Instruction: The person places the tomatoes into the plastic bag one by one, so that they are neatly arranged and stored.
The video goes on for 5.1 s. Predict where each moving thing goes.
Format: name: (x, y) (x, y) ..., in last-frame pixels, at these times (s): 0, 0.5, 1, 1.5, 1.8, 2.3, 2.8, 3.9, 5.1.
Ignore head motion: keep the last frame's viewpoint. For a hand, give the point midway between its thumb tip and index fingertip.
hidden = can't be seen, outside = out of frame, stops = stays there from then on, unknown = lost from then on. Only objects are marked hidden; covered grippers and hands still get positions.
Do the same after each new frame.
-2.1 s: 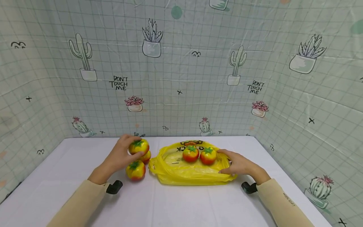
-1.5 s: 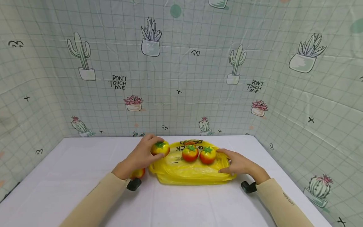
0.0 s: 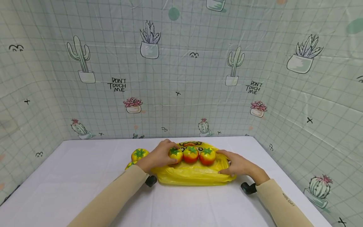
left hand: (180, 155) (180, 154) (178, 154) (177, 154) (177, 153) (175, 151) (163, 155) (146, 166) (143, 170)

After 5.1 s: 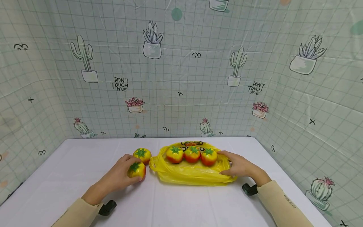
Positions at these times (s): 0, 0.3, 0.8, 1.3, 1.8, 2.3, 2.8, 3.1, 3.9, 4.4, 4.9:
yellow-red tomato: (137, 171) (137, 171) (138, 171) (142, 168) (151, 163) (163, 159) (179, 158) (189, 158) (200, 162) (201, 166) (202, 166)
left hand: (144, 169) (144, 169) (145, 170) (150, 168) (158, 162) (171, 158) (187, 157) (195, 158) (206, 161) (207, 164) (207, 165)

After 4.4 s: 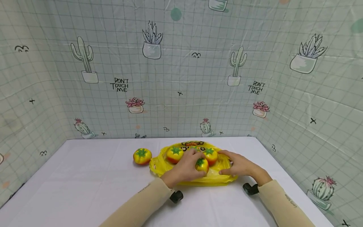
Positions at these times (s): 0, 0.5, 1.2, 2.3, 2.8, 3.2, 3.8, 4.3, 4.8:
left hand: (207, 164) (208, 165) (208, 166) (202, 163) (193, 164) (181, 162) (160, 159) (151, 152) (148, 151)

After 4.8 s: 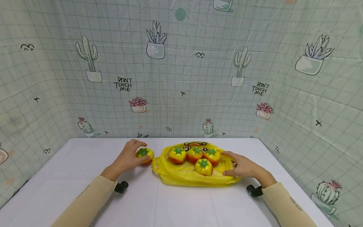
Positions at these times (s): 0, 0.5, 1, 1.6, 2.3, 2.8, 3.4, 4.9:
yellow-red tomato: (145, 156) (145, 156) (145, 156) (146, 155) (146, 152) (155, 150) (168, 153) (187, 166)
left hand: (151, 151) (151, 152) (151, 152) (151, 153) (152, 149) (160, 149) (174, 151) (192, 163)

